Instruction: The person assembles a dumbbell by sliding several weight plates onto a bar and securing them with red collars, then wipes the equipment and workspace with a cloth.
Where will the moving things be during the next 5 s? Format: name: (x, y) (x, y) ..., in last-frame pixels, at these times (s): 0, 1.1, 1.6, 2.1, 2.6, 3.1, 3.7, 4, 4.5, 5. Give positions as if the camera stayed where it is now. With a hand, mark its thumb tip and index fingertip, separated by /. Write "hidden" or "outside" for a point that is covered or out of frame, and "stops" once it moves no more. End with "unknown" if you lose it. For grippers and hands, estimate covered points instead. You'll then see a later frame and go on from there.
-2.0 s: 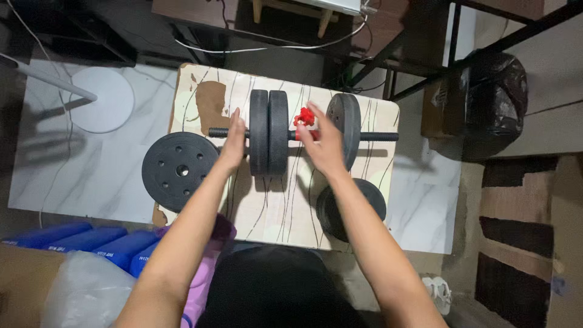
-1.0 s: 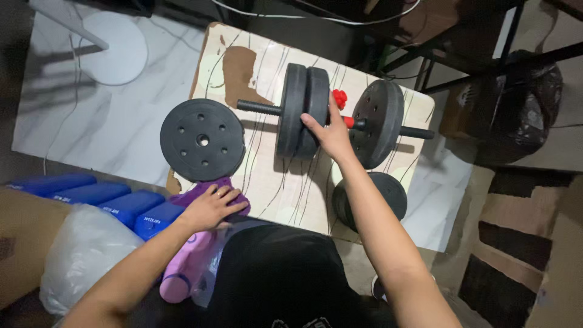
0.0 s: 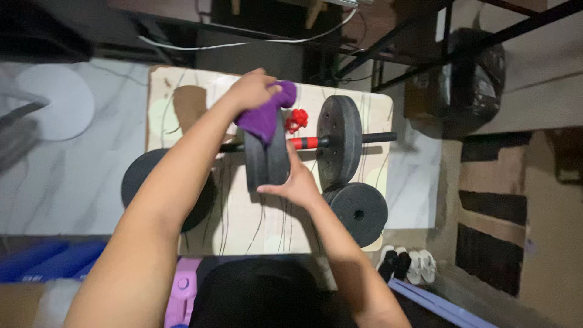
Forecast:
purple cloth: (266, 111) (255, 199) (257, 215) stops
dumbbell with red handle: (305, 143) (303, 138) (302, 145) (302, 145) (302, 145) (302, 145) (302, 145) (302, 145) (302, 145) (296, 152)
large black weight plate: (164, 187) (164, 187) (164, 187) (174, 188) (165, 200) (163, 196) (184, 200) (199, 228) (490, 196) (446, 150)
left hand: (279, 89)/(276, 84) (264, 224)/(274, 208) (167, 224)/(145, 211) (153, 201)/(143, 199) (148, 210)/(125, 203) (167, 219)/(146, 203) (182, 213)/(182, 208) (200, 250)/(170, 214) (420, 216)/(441, 190) (367, 148)/(366, 134)
right hand: (258, 192)/(288, 136) (293, 151)/(291, 133) (264, 188)/(258, 177) (217, 199)/(218, 186) (189, 227)/(191, 197) (167, 238)/(176, 188) (180, 230)/(188, 178) (210, 277)/(216, 206) (489, 276)/(511, 202) (444, 177)/(451, 149)

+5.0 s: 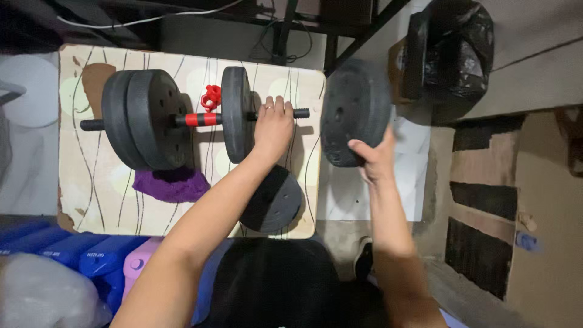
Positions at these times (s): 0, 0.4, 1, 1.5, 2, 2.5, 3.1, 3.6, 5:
dumbbell with red handle: (201, 119) (203, 122) (199, 120) (189, 122) (183, 118) (184, 117) (189, 117) (187, 118) (189, 111)
large black weight plate: (355, 113) (327, 112) (315, 108) (302, 108) (253, 112) (255, 111) (245, 111) stops
left hand: (287, 118)/(286, 103) (288, 120)/(286, 113) (251, 130)/(250, 113) (116, 96)/(99, 88) (137, 109)/(101, 85) (138, 109)/(103, 87) (129, 115)/(116, 87) (125, 118)/(107, 83) (138, 136)/(75, 106)
right hand: (351, 144)/(369, 114) (323, 139)/(334, 107) (312, 124)/(332, 98) (297, 124)/(311, 104) (248, 124)/(268, 87) (250, 127)/(267, 89) (249, 122)/(258, 95) (253, 124)/(253, 101) (254, 132)/(270, 107)

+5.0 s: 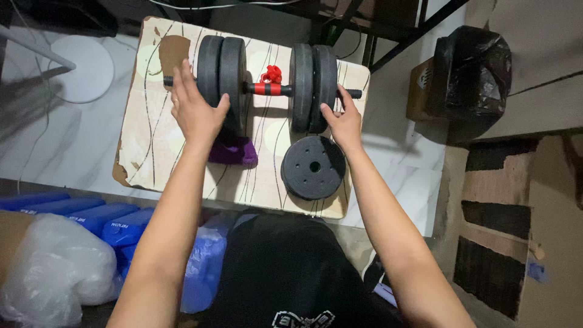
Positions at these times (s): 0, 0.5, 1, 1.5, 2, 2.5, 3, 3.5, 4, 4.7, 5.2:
dumbbell with red handle: (267, 89) (267, 89) (267, 89) (267, 89) (267, 89) (261, 81) (260, 79) (259, 80) (257, 80) (254, 75) (265, 91)
small black weight plate: (314, 167) (320, 164) (319, 167) (277, 172) (101, 117) (110, 87) (140, 75) (154, 74) (185, 78) (180, 71) (188, 86)
left hand: (226, 99)/(184, 61) (301, 158)/(284, 146) (303, 164)/(284, 159) (262, 170)/(248, 160) (82, 132)/(56, 129) (94, 94)/(70, 91) (136, 79)/(112, 71) (156, 78)/(133, 66) (190, 76)/(168, 62) (156, 69)/(158, 65) (282, 163)/(282, 158)
right hand: (325, 108)/(340, 88) (343, 141)/(347, 134) (343, 155)/(344, 156) (311, 152)/(310, 155) (246, 104)/(247, 95) (199, 78)/(201, 51) (191, 78)/(198, 46) (190, 80)/(198, 46) (187, 81)/(197, 47) (205, 82)/(207, 52) (335, 165)/(340, 157)

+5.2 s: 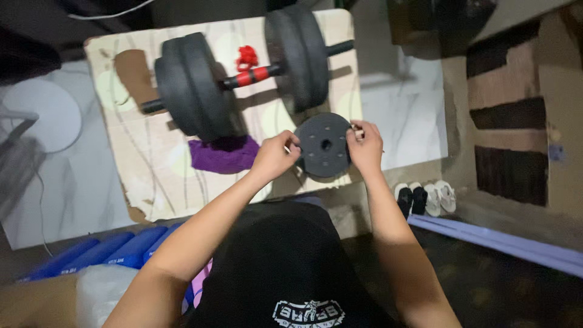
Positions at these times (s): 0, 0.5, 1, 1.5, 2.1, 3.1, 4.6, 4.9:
dumbbell with red handle: (252, 77) (252, 77) (252, 77) (252, 77) (266, 71) (266, 65) (269, 64) (271, 63)
small black weight plate: (325, 146) (328, 149) (305, 153) (116, 149) (126, 143) (155, 97) (183, 90) (185, 88)
left hand: (298, 147)/(295, 142) (316, 152)/(295, 136) (285, 156)/(281, 139) (143, 182)/(133, 154) (158, 157)/(139, 140) (187, 116)/(157, 99) (159, 71)/(193, 80) (172, 76)/(184, 65)
right hand: (350, 131)/(353, 122) (354, 141)/(354, 142) (333, 139)/(320, 133) (204, 80)/(199, 60) (198, 103)/(181, 76) (200, 101)/(181, 66) (203, 99)/(198, 43) (202, 100)/(199, 41)

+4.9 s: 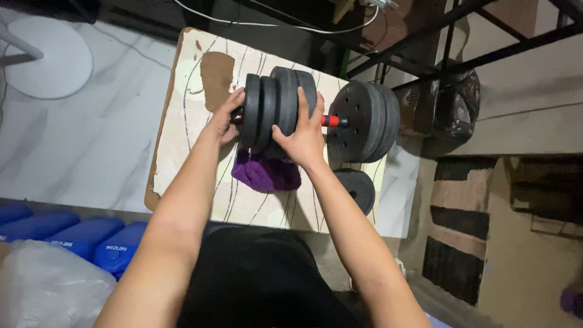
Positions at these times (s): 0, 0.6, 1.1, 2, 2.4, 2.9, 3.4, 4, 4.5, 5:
dumbbell with red handle: (329, 121) (328, 120) (326, 119) (313, 123) (313, 123) (313, 123) (313, 123) (311, 125) stops
small black weight plate: (353, 191) (353, 191) (353, 191) (353, 191) (338, 198) (369, 204) (403, 177) (399, 141) (395, 132) (383, 131)
left hand: (241, 95)/(246, 89) (242, 100)/(247, 96) (238, 98)/(258, 104) (306, 196)/(300, 187) (318, 196)/(305, 187) (349, 210)/(342, 195) (378, 189)/(378, 192) (395, 142)/(389, 109) (389, 140)/(361, 103) (389, 140)/(363, 104)
right hand: (275, 130)/(303, 87) (272, 129)/(301, 84) (270, 127)/(299, 83) (362, 200)/(367, 190) (351, 200)/(347, 194) (382, 207)/(385, 195) (403, 193)/(415, 184) (403, 152)/(409, 140) (400, 142)/(410, 127) (390, 141)/(403, 124)

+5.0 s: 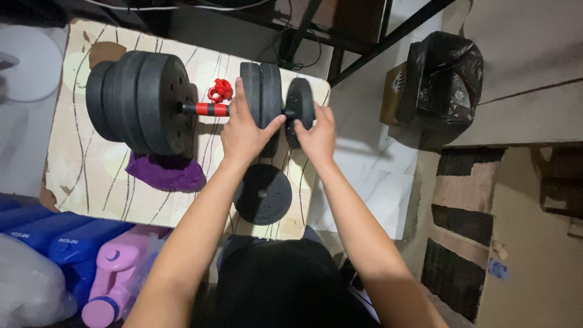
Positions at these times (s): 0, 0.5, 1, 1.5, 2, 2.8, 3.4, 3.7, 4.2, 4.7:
dumbbell with red handle: (211, 109) (215, 114) (218, 109) (198, 111) (198, 111) (198, 111) (208, 111) (213, 113) (214, 114) (216, 117)
small black weight plate: (300, 112) (296, 116) (291, 115) (279, 112) stops
small black weight plate: (262, 194) (262, 194) (262, 194) (249, 199) (251, 193) (306, 178) (323, 156) (334, 126) (327, 122) (314, 124)
left hand: (282, 120)/(233, 80) (276, 124)/(239, 86) (280, 125)/(246, 85) (226, 188)/(215, 183) (238, 185)/(228, 181) (282, 140)/(274, 123) (285, 114)/(275, 82) (291, 114)/(284, 81) (297, 113)/(289, 84) (282, 120)/(254, 89)
right hand: (297, 123)/(310, 101) (302, 117)/(303, 99) (302, 115)/(299, 96) (277, 179)/(279, 173) (265, 177)/(261, 174) (323, 166)/(312, 163) (331, 160)/(333, 141) (336, 136)/(346, 110) (313, 133)/(328, 107) (312, 121)/(311, 101)

